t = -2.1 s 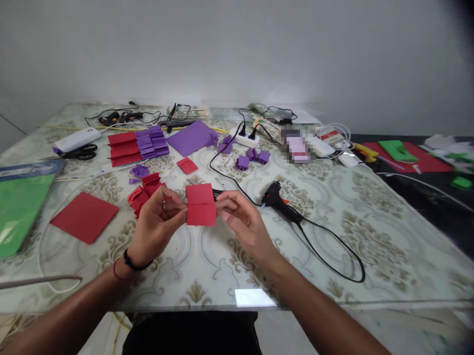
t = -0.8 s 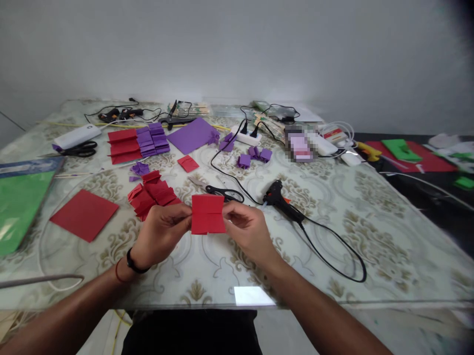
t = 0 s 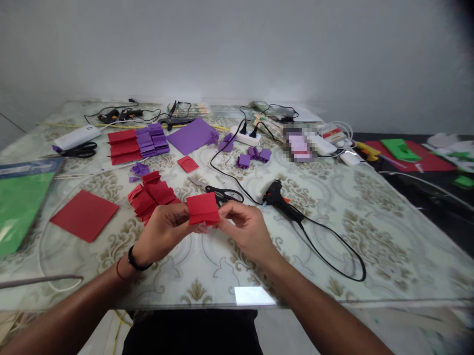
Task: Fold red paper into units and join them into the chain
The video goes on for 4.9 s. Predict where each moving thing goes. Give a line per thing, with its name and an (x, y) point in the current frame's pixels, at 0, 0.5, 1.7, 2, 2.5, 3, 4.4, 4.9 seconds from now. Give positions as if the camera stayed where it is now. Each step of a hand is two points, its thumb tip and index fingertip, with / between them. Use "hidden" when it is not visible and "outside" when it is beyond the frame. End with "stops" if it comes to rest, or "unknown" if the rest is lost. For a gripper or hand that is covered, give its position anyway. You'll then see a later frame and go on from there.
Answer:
folded red paper unit: (203, 209) (197, 206) (206, 222) (203, 232) (202, 233) (202, 229) (197, 231) (195, 228)
left hand: (212, 223)/(211, 225) (206, 214)/(206, 224) (201, 247)/(195, 188) (206, 227)/(208, 229) (203, 226)/(209, 228) (204, 223)/(207, 226) (203, 220)/(205, 226) (199, 215)/(201, 225)

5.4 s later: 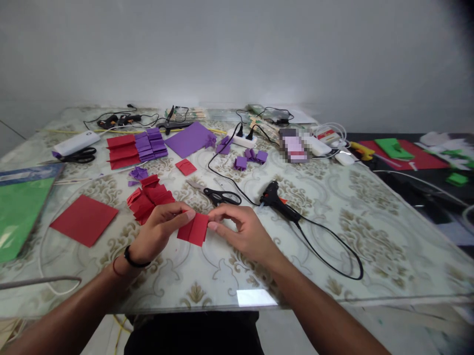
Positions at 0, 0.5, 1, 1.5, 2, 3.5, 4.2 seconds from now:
folded red paper unit: (194, 229) (198, 235) (195, 233) (197, 233) (203, 219) (196, 219) (200, 222)
left hand: (194, 211)/(195, 223) (203, 222)/(203, 229) (200, 219)/(199, 226) (198, 215)/(199, 228) (199, 218)/(199, 217) (195, 211)/(194, 218) (196, 215)/(194, 205)
right hand: (208, 223)/(205, 222) (210, 224)/(204, 221) (211, 223)/(205, 219) (206, 232)/(202, 226) (208, 218)/(210, 211) (201, 243)/(199, 225) (204, 235)/(203, 231)

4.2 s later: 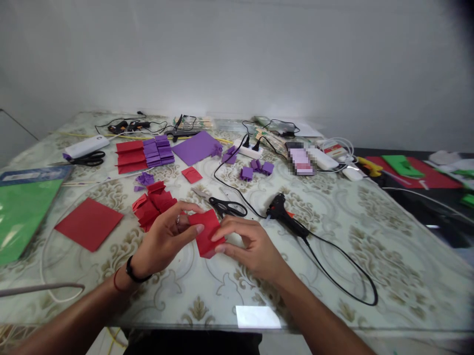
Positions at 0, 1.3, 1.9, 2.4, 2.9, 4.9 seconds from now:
folded red paper unit: (207, 233) (214, 223) (210, 237) (210, 239) (211, 242) (203, 234)
left hand: (204, 226)/(201, 215) (205, 231)/(197, 226) (210, 238)/(210, 237) (209, 238)/(208, 241) (213, 240)/(211, 242) (206, 229)/(195, 239)
right hand: (212, 248)/(210, 243) (218, 223)/(220, 227) (211, 233)/(214, 226) stops

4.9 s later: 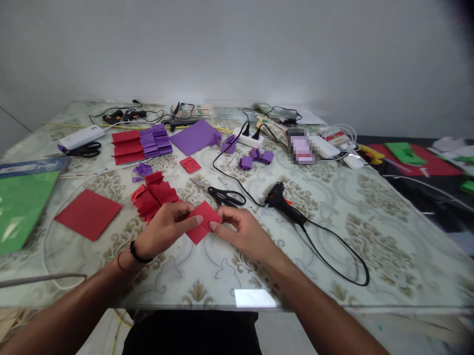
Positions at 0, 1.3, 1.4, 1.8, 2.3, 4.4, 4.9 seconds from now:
folded red paper unit: (201, 222) (203, 215) (203, 215) (204, 214) (206, 220) (203, 221) (201, 212)
left hand: (204, 217)/(194, 227) (205, 214)/(197, 224) (203, 213)/(195, 224) (200, 208)/(193, 224) (205, 215)/(179, 228) (203, 211)/(192, 227) (199, 205)/(188, 219)

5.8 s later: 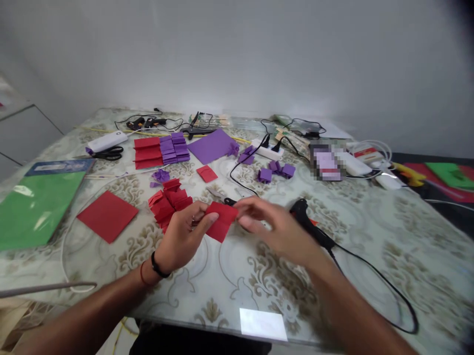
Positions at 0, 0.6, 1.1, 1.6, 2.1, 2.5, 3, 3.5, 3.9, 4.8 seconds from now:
folded red paper unit: (220, 221) (222, 230) (220, 230) (224, 237) (216, 223) (221, 234) (218, 244) (219, 227) (219, 229) (226, 233)
left hand: (217, 215)/(213, 224) (220, 221)/(200, 238) (218, 220)/(196, 238) (222, 219)/(222, 217) (224, 225)/(217, 218) (223, 227)/(223, 232) (219, 231)/(220, 241) (221, 224)/(223, 220) (220, 227)/(224, 226) (226, 233)/(224, 233)
right hand: (246, 211)/(240, 207) (223, 223)/(223, 227) (224, 222)/(231, 233) (239, 224)/(225, 234) (228, 222)/(227, 225) (227, 227)/(225, 229) (223, 233)/(224, 236) (225, 224)/(223, 228) (224, 226)/(223, 228) (226, 227)/(226, 232)

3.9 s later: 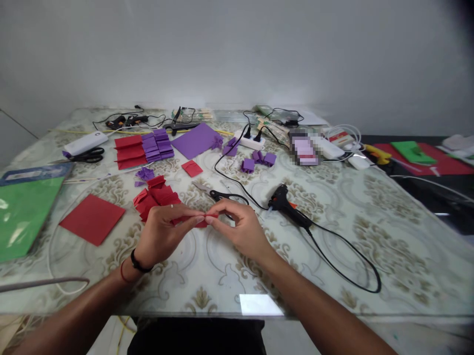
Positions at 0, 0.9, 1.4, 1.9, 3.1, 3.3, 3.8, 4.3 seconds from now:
left hand: (202, 218)/(205, 217) (208, 223)/(207, 224) (205, 219)/(200, 209) (206, 221)/(204, 220) (202, 221)/(203, 205) (202, 222)/(204, 206) (205, 226)/(208, 209) (205, 221)/(204, 222)
right hand: (206, 216)/(205, 219) (208, 218)/(208, 222) (207, 215)/(207, 219) (207, 215)/(208, 221) (207, 219)/(213, 225) (208, 219)/(213, 226) (208, 224)/(214, 230) (206, 220)/(207, 224)

